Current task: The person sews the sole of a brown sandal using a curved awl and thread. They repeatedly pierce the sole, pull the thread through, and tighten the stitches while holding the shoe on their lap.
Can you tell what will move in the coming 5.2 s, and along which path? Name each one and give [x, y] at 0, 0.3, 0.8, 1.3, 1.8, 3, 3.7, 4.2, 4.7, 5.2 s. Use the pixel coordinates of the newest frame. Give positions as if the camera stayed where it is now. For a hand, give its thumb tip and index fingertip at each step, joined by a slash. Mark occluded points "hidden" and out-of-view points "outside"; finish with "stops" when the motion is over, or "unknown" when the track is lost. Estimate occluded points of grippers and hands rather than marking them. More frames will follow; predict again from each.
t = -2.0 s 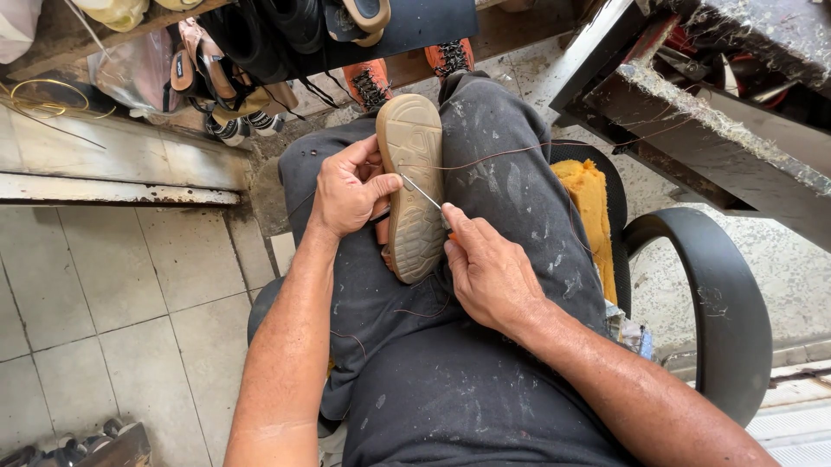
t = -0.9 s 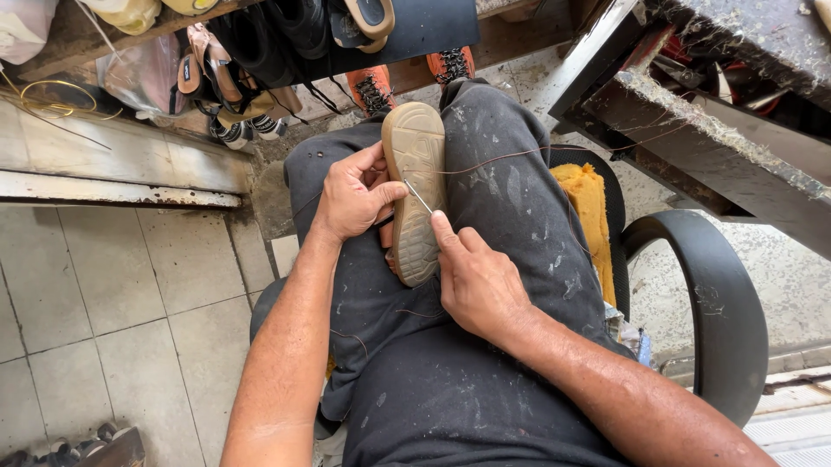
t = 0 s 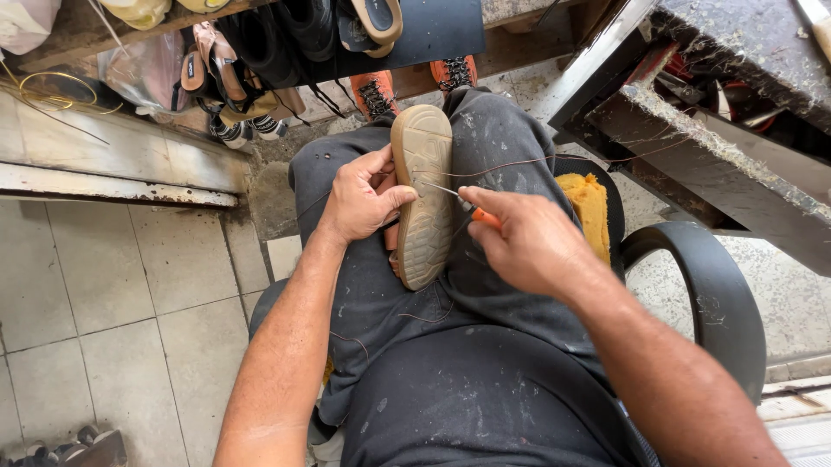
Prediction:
brown sandal with tan sole: [422, 196] [422, 198] [420, 197] [419, 197] [421, 198] [421, 198] [420, 198] [421, 203] [422, 205] [434, 211]
orange-handled awl: [480, 215] [475, 187] [453, 234] [442, 234] [461, 217] [470, 215] [462, 212] [454, 221] [456, 224] [541, 242]
left hand: [427, 193]/[407, 140] [426, 194]/[408, 142] [427, 197]/[410, 145] [425, 199]/[412, 149] [430, 197]/[415, 148] [425, 185]/[413, 148] [425, 188]/[412, 150] [427, 192]/[416, 152] [426, 194]/[417, 153] [436, 229]/[433, 167]
right hand: [477, 227]/[461, 191] [491, 211]/[467, 187] [466, 264]/[439, 225] [453, 255]/[428, 221] [475, 243]/[458, 210] [474, 242]/[460, 209] [467, 238]/[450, 201] [465, 251]/[445, 215] [472, 261]/[447, 220] [533, 261]/[505, 212]

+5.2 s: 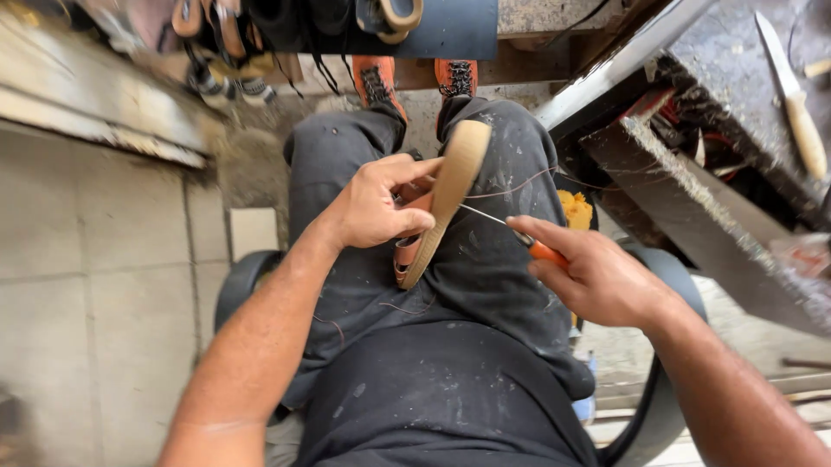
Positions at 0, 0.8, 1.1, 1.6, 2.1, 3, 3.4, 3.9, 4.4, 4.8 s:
brown sandal with tan sole: [439, 205] [447, 202] [441, 200] [442, 201] [442, 201] [443, 203] [444, 203] [430, 198] [463, 245] [466, 241]
orange-handled awl: [540, 250] [502, 225] [488, 218] [487, 217] [481, 210] [491, 216] [476, 212] [478, 210] hidden hidden
thin brown thread: [509, 189] [509, 189] [509, 189] [509, 189] [509, 189] [509, 189] [509, 189] [509, 189] [426, 225] [366, 204]
left hand: [437, 223]/[444, 161] [433, 224]/[466, 147] [431, 223]/[466, 147] [432, 224]/[466, 147] [433, 218]/[465, 146] [434, 216]/[459, 145] [434, 218]/[463, 144] [440, 214]/[408, 128] [433, 235]/[432, 193] [291, 214]/[290, 215]
right hand: [530, 267]/[510, 216] [530, 252]/[505, 219] [511, 242]/[486, 213] [505, 235]/[479, 211] [494, 228]/[474, 210] [490, 227]/[491, 219] [473, 213]/[483, 231] [462, 212]/[477, 208] [504, 230]/[514, 240] [503, 214]/[503, 211]

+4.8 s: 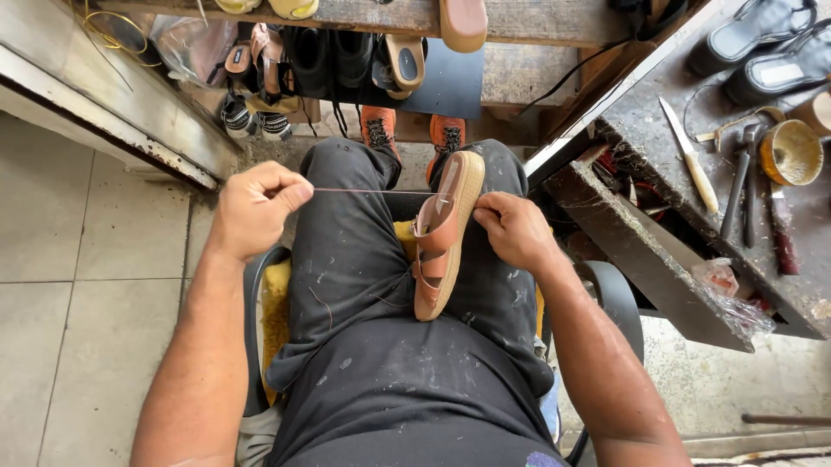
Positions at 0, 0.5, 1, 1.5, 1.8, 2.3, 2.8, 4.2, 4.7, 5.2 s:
brown sandal with tan sole: [445, 233] [441, 235] [442, 234] [431, 235] [431, 232] [435, 231] [435, 229] [413, 223] [401, 225] [406, 217]
orange-handled awl: hidden hidden hidden hidden hidden hidden hidden [541, 248] [449, 300] [475, 323]
thin brown thread: [370, 191] [450, 203] [456, 200] [450, 203] [432, 199] [367, 207] [402, 184] [459, 189] [459, 189] [440, 205]
left hand: [312, 186]/[312, 188] [437, 208]/[443, 206] [444, 208]/[455, 200] [447, 200]/[453, 199] [418, 197]/[423, 194] [286, 215]/[294, 219] [394, 152]/[389, 167] [436, 241]/[415, 205] [419, 231]/[400, 194] [416, 231]/[397, 192]
right hand: [476, 212]/[476, 211] [476, 216]/[480, 216] [472, 214]/[478, 215] [473, 214]/[477, 216] [472, 214]/[478, 216] [481, 219]/[484, 224] [480, 217]/[483, 223] [429, 212]/[482, 228] [441, 314]/[444, 269] [465, 231]/[461, 217]

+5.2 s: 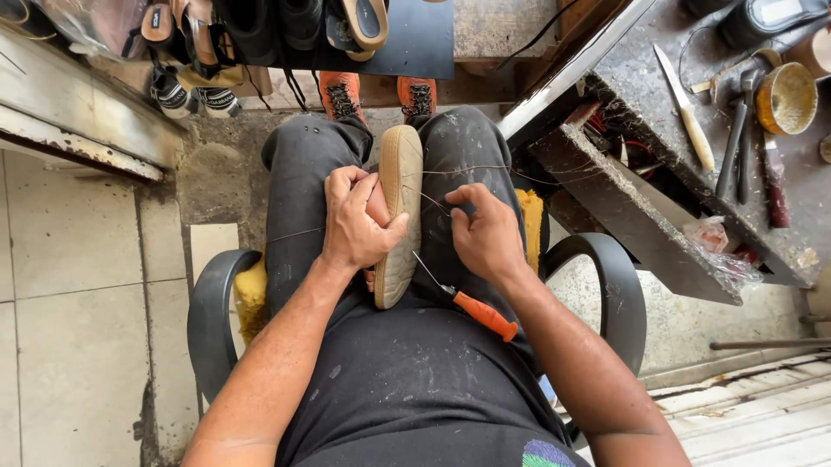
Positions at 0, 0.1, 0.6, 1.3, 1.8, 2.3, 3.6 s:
brown sandal with tan sole: [396, 215] [396, 215] [395, 216] [395, 221] [381, 227] [384, 225] [396, 228]
thin brown thread: [435, 200] [435, 202] [422, 180] [421, 245] [418, 151] [517, 214] [497, 232]
left hand: [404, 221]/[377, 179] [404, 221]/[378, 179] [411, 220]/[374, 171] [412, 218]/[390, 180] [395, 219]/[364, 215] [408, 232]/[357, 211] outside
right hand: [458, 216]/[453, 201] [447, 211]/[447, 204] [458, 181]/[470, 176] [476, 317]/[477, 304] [409, 203]/[417, 189] [662, 263]/[655, 278] [730, 311]/[722, 336]

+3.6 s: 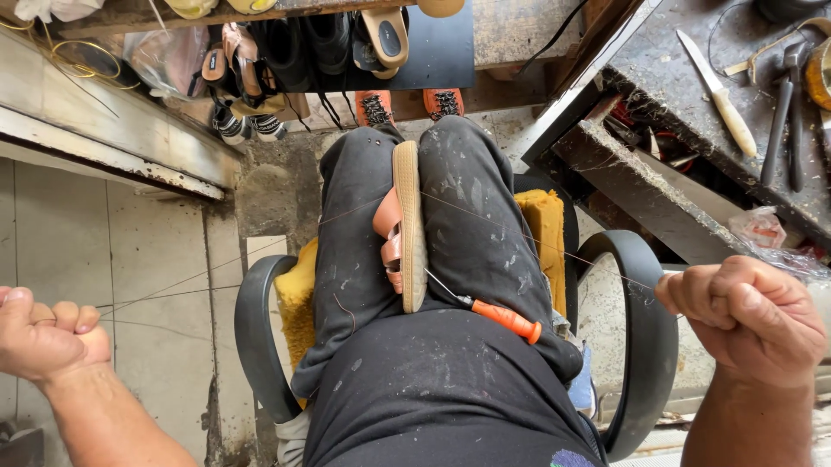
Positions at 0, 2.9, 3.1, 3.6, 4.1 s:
thin brown thread: [487, 221] [455, 188] [452, 196] [443, 219] [452, 237]
right hand: [737, 293]/[733, 321] [488, 242]/[479, 202] [442, 200]/[443, 177] [439, 252]/[450, 245] [451, 271]/[465, 271]

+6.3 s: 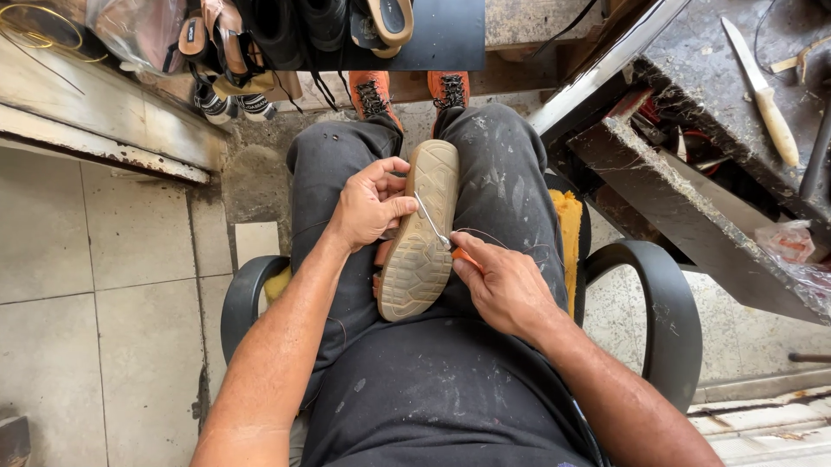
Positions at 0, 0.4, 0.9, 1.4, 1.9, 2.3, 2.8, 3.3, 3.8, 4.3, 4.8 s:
brown sandal with tan sole: [421, 231] [420, 230] [420, 230] [417, 230] [417, 236] [409, 238] [410, 245] [410, 245] [410, 245] [412, 218] [423, 220]
orange-handled awl: [460, 256] [460, 252] [450, 246] [447, 248] [502, 358] stops
thin brown thread: [480, 232] [480, 232] [480, 232] [480, 232] [480, 232] [435, 258] [440, 234] [451, 236] [504, 165] stops
left hand: [419, 204]/[409, 168] [421, 205]/[410, 168] [421, 208]/[408, 168] [420, 209]/[406, 168] [420, 220]/[397, 168] [423, 230]/[391, 191] [339, 218]/[334, 187] [320, 243]/[314, 223] [314, 209]/[243, 168] [412, 217]/[387, 157] [421, 211]/[412, 163]
right hand: [453, 261]/[448, 231] [457, 259]/[451, 232] [455, 256]/[443, 234] [453, 254]/[440, 231] [443, 273]/[451, 223] [450, 273]/[452, 275] [445, 281]/[454, 295] [469, 281]/[475, 298] [622, 196]/[668, 168] [661, 291]/[717, 276] [658, 325]/[683, 312]

